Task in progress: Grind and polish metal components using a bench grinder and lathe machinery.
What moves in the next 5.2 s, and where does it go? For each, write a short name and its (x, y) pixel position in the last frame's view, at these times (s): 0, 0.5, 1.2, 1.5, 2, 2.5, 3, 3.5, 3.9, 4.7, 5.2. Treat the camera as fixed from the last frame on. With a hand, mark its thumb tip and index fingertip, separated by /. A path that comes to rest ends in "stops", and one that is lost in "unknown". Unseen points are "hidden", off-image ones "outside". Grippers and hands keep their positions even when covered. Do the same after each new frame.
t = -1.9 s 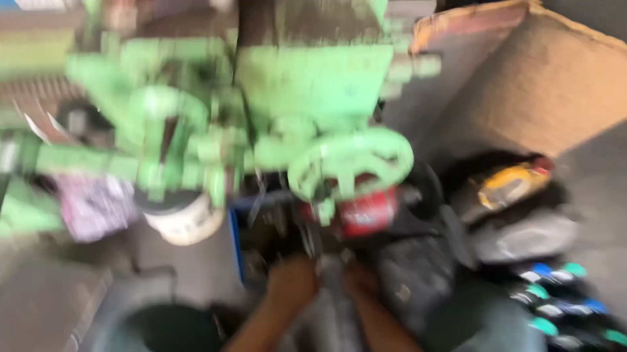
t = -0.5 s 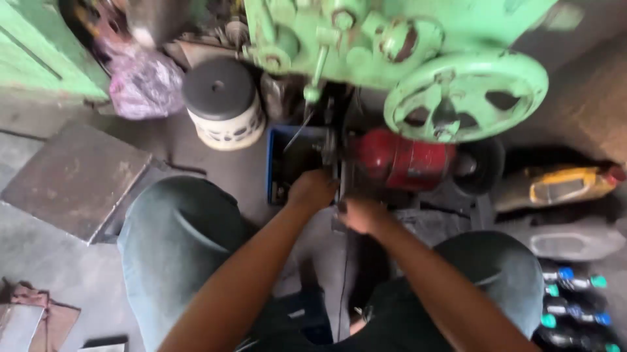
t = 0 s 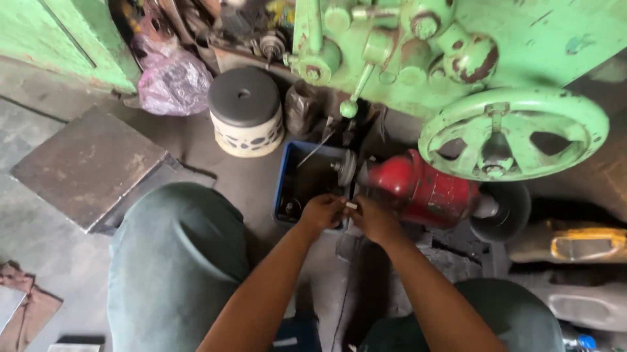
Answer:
small shiny metal cylinder: (351, 205) (349, 193) (350, 188) (354, 187) stops
left hand: (343, 201)/(345, 205) (340, 195)/(344, 193) (345, 190)/(349, 194) (349, 189)/(353, 193) (352, 192)/(356, 195) stops
right hand: (348, 210)/(355, 206) (349, 200)/(348, 201) (354, 195)/(353, 194) (360, 195)/(357, 200) (356, 194)/(354, 198) (361, 195)/(361, 194) (363, 191)/(360, 195) (364, 189)/(359, 201) (362, 192)/(362, 196) (361, 195)/(365, 197) (365, 194)/(360, 201)

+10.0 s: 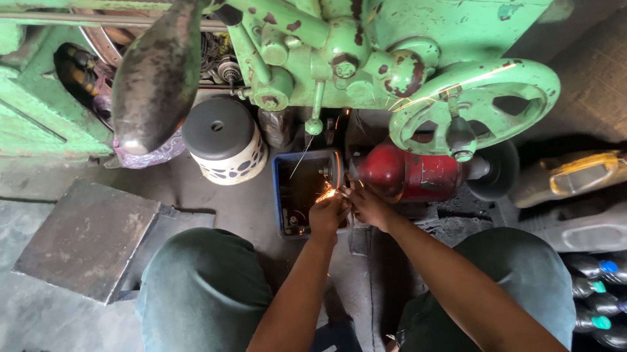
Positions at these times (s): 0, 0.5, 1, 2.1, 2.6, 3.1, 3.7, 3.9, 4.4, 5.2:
right hand: (347, 190)/(346, 201) (347, 196)/(348, 199) (350, 184)/(352, 198) (349, 189)/(350, 203) (350, 187)/(348, 197) (345, 195)/(348, 199) (349, 184)/(353, 203) (350, 187)/(353, 204) (344, 204)/(348, 201) (343, 196)/(341, 197)

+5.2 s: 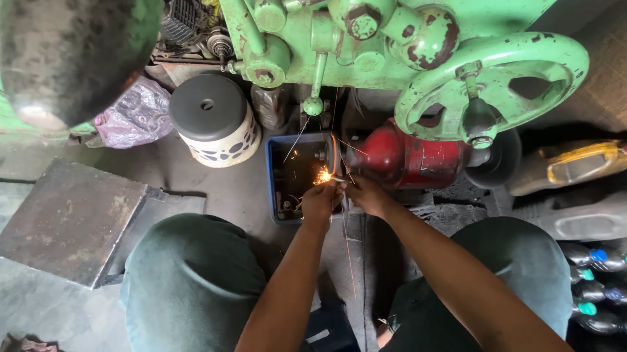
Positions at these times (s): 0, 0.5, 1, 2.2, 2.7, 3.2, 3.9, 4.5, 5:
right hand: (341, 185)/(338, 185) (346, 179)/(346, 195) (342, 185)/(341, 188) (345, 178)/(346, 194) (340, 185)/(346, 185) (345, 179)/(347, 195) (342, 182)/(342, 185) (343, 180)/(345, 191) (345, 177)/(344, 191)

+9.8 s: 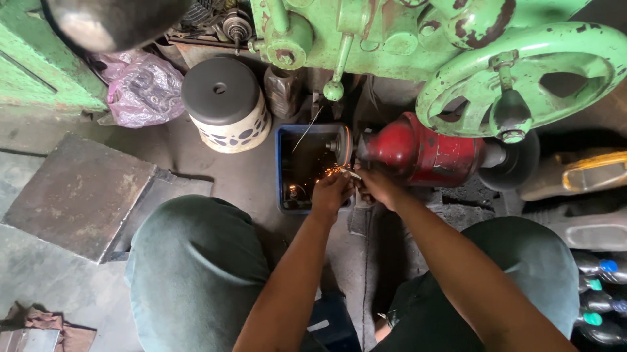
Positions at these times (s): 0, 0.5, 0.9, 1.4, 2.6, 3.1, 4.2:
small shiny metal cylinder: (351, 173) (347, 171) (355, 174) (348, 172) (422, 166) outside outside
left hand: (346, 173)/(349, 178) (346, 174)/(349, 178) (347, 174)/(349, 178) (346, 174)/(349, 177) (424, 180)/(426, 172) outside outside
right hand: (356, 167)/(357, 185) (353, 167)/(349, 175) (356, 162)/(358, 180) (352, 168)/(353, 180) (426, 166)/(408, 176) outside outside

